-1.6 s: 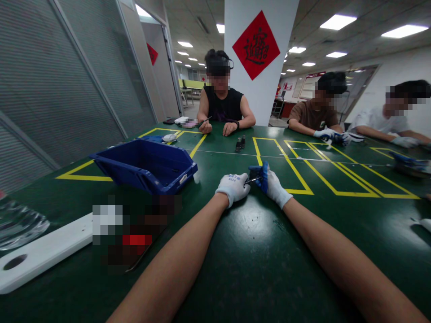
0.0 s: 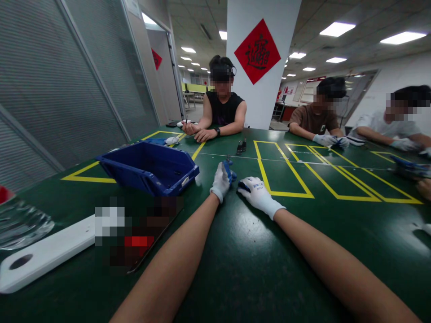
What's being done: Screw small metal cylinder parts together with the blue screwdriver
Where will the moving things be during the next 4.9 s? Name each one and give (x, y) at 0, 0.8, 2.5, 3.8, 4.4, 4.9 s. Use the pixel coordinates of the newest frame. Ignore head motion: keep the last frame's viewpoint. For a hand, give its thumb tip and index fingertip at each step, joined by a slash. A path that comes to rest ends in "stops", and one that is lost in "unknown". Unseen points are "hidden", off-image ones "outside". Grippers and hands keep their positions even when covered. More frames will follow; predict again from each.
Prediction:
metal rotor with shaft: hidden (243, 180) (238, 185) (246, 177) (247, 177) (240, 162)
black cylindrical housing: (242, 186) (253, 180) (245, 185) (255, 178) (254, 176) (245, 161)
right hand: (239, 190)/(240, 183) (248, 182)/(254, 178) (241, 192)/(244, 181) (250, 182)/(250, 176) (249, 180)/(250, 172) (243, 163)/(245, 159)

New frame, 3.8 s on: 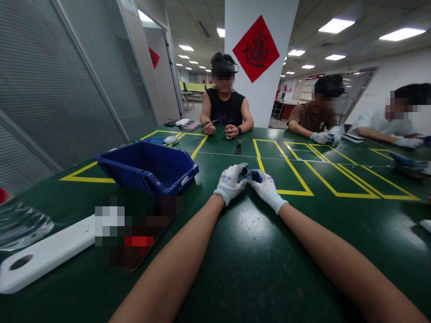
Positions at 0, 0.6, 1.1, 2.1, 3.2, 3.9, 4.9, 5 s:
metal rotor with shaft: (245, 176) (246, 175) (239, 161) hidden (236, 150) stops
black cylindrical housing: (255, 177) (254, 175) (244, 160) (243, 145) (246, 136) hidden (242, 143) (241, 144)
left hand: (247, 178)/(246, 166) (245, 184)/(245, 175) (243, 172)/(232, 164) (242, 165)/(234, 159) stops
right hand: (250, 180)/(249, 174) (249, 179)/(250, 171) (242, 161)/(244, 158) (237, 146)/(241, 144) (239, 136)/(243, 133) unknown

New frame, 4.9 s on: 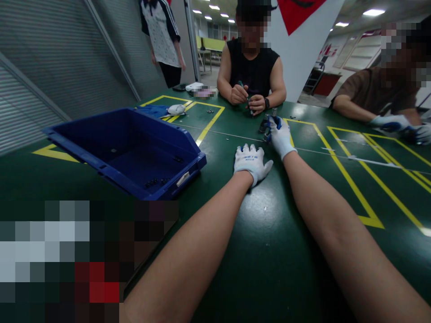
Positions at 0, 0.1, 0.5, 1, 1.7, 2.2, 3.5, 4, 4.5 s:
left hand: (273, 161)/(261, 149) (273, 161)/(261, 149) (273, 162)/(261, 149) (272, 161)/(261, 149) (271, 174)/(257, 163) (315, 241)/(313, 200) unknown
right hand: (272, 117)/(270, 119) (274, 116)/(268, 119) (267, 125)/(267, 125) unknown

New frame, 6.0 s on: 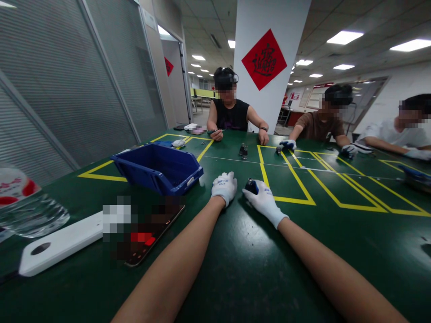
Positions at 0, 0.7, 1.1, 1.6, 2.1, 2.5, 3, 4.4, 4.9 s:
black cylindrical housing: (253, 186) (281, 170) (348, 194) (344, 192) (365, 196) (358, 195) (358, 195) hidden (357, 194)
right hand: (246, 190)/(250, 182) (275, 172)/(282, 164) (336, 191)/(345, 192) (336, 192)/(343, 190) (352, 196)/(362, 195) (347, 197)/(359, 192) (349, 195)/(361, 190) unknown

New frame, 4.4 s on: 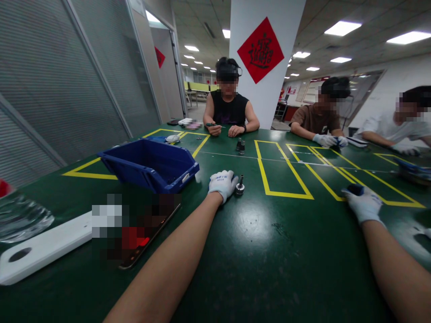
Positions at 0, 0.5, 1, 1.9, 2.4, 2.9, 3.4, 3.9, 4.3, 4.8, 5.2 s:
black cylindrical housing: hidden (355, 188) (313, 179) (272, 183) (317, 188) (354, 193) (349, 192) (288, 182) (248, 178) (247, 183) (248, 183)

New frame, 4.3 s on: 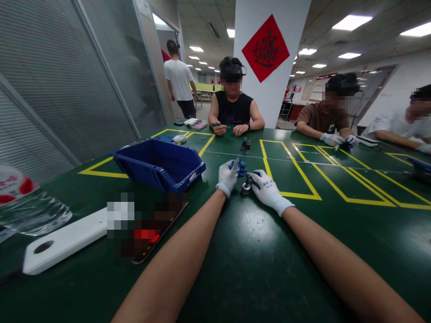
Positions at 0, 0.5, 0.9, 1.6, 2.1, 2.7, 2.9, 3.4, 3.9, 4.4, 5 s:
metal rotor with shaft: (246, 187) (245, 187) (246, 187) (246, 180) (246, 178) (246, 178) (248, 179) (249, 184) hidden hidden hidden
black cylindrical housing: (255, 178) (254, 182) (254, 183) (262, 176) (256, 178) (257, 177) (256, 178) (256, 184) (247, 173) (243, 154) (244, 144)
left hand: (239, 158)/(243, 166) (251, 164)/(251, 172) (259, 174)/(253, 179) (253, 188)/(249, 177) (244, 178)/(244, 177) (244, 180)/(247, 166) (249, 185)/(251, 164) (253, 190)/(253, 165) (247, 183)/(239, 166) (244, 170)/(237, 162) (247, 166)/(240, 160)
right hand: (254, 184)/(248, 174) (252, 187)/(248, 180) (252, 187)/(248, 181) (258, 181)/(259, 170) (250, 185)/(251, 170) (255, 182)/(254, 171) (256, 182)/(255, 171) (255, 180)/(255, 183) (243, 176)/(246, 168) (240, 155)/(243, 152) (239, 146)/(245, 142)

